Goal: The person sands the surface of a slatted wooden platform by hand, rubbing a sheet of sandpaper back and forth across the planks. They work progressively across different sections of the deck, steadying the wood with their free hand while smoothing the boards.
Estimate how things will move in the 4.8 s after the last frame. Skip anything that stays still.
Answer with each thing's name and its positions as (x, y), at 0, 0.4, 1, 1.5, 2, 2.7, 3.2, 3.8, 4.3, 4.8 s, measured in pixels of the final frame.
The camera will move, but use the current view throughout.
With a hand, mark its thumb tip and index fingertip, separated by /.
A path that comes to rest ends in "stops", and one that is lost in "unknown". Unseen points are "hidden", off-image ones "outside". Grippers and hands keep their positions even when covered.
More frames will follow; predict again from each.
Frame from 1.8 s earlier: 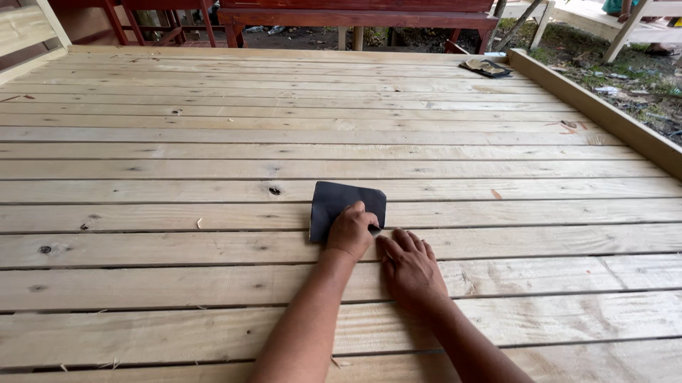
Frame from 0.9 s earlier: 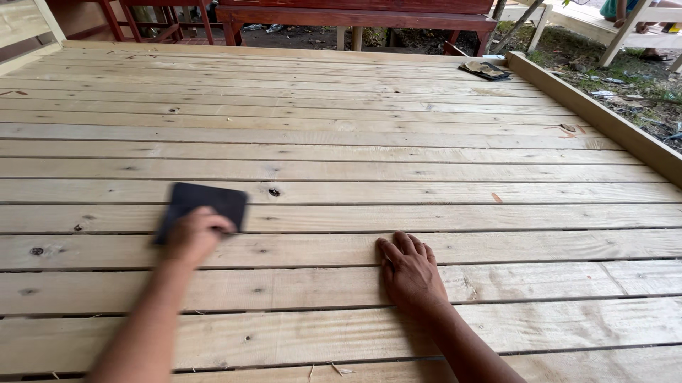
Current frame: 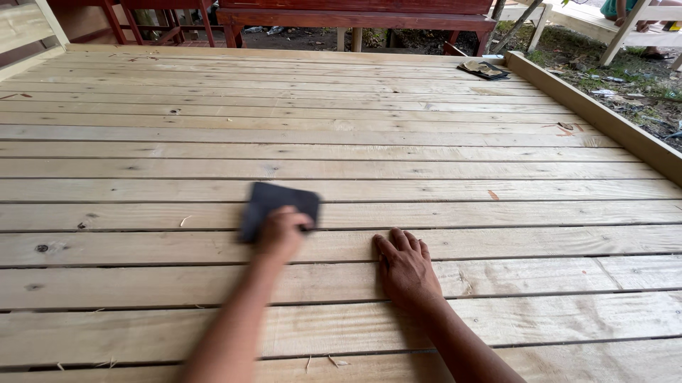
dark gray sandpaper sheet: (279, 211) (235, 213) (280, 237) (324, 244) (419, 267) (423, 250) (427, 252) (397, 266) (364, 262) (353, 262)
left hand: (297, 226)/(310, 225) (257, 225)/(272, 222) (291, 256)/(310, 254) (340, 259)/(354, 246) (445, 287)/(452, 267) (466, 273)/(452, 240) (468, 270)/(447, 234) (435, 279)/(419, 249) (402, 265)/(385, 240) (391, 265)/(376, 241)
right hand: (380, 254)/(378, 234) (382, 254)/(377, 236) (385, 253)/(379, 235) (398, 256)/(392, 243) (534, 273)/(529, 264) (514, 275)/(521, 258) (508, 275)/(517, 255) (490, 267)/(496, 246) (475, 267)/(477, 246) (473, 266)/(474, 245)

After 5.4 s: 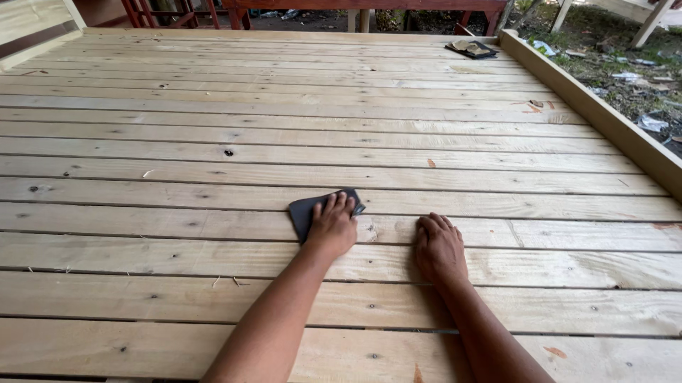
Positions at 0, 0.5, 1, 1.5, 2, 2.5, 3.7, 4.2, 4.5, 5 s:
dark gray sandpaper sheet: (325, 215) (385, 226) (375, 226) (365, 234) (393, 265) (288, 230) (388, 226) (373, 234) (494, 226) (465, 240)
left hand: (358, 220)/(353, 199) (414, 235)/(411, 211) (404, 234)/(401, 211) (397, 242)/(390, 219) (420, 279)/(422, 249) (330, 234)/(326, 211) (381, 243)/(376, 232) (346, 231)/(354, 209) (356, 234)/(355, 218) (360, 232)/(355, 213)
right hand: (424, 227)/(424, 216) (446, 216)/(437, 214) (447, 215)/(435, 214) (445, 213)/(432, 215) (448, 211)/(428, 207) (423, 218)/(414, 211) (407, 245)/(400, 230) (372, 267)/(360, 236) (466, 241)/(473, 217) (457, 266)/(454, 234)

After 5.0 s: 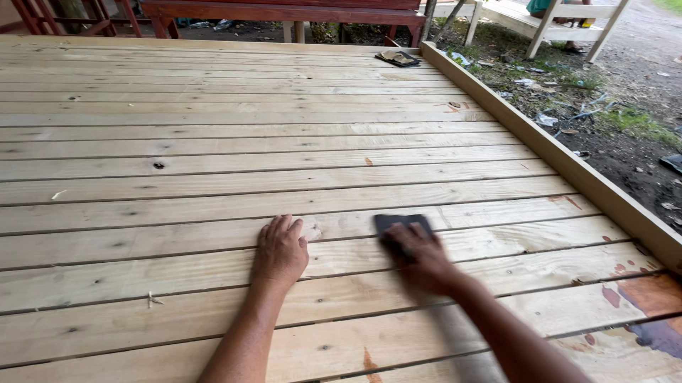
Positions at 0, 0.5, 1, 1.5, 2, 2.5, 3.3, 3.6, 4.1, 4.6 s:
dark gray sandpaper sheet: (405, 234) (446, 235) (474, 251) (514, 251) (529, 255) (535, 255) (512, 234) (509, 243) (501, 241) (499, 247)
left hand: (306, 237)/(300, 219) (394, 243)/(387, 218) (429, 244)/(420, 218) (449, 247)/(439, 219) (466, 252)/(455, 224) (473, 252)/(465, 225) (474, 252)/(466, 224) (475, 252)/(465, 223) (471, 251)/(464, 222) (470, 250)/(462, 221)
right hand: (400, 258)/(395, 229) (440, 254)/(434, 235) (466, 269)/(463, 242) (498, 271)/(499, 240) (519, 279)/(514, 245) (513, 265)/(515, 245) (492, 248)/(493, 226) (491, 255)/(490, 233) (493, 262)/(483, 231) (502, 269)/(482, 235)

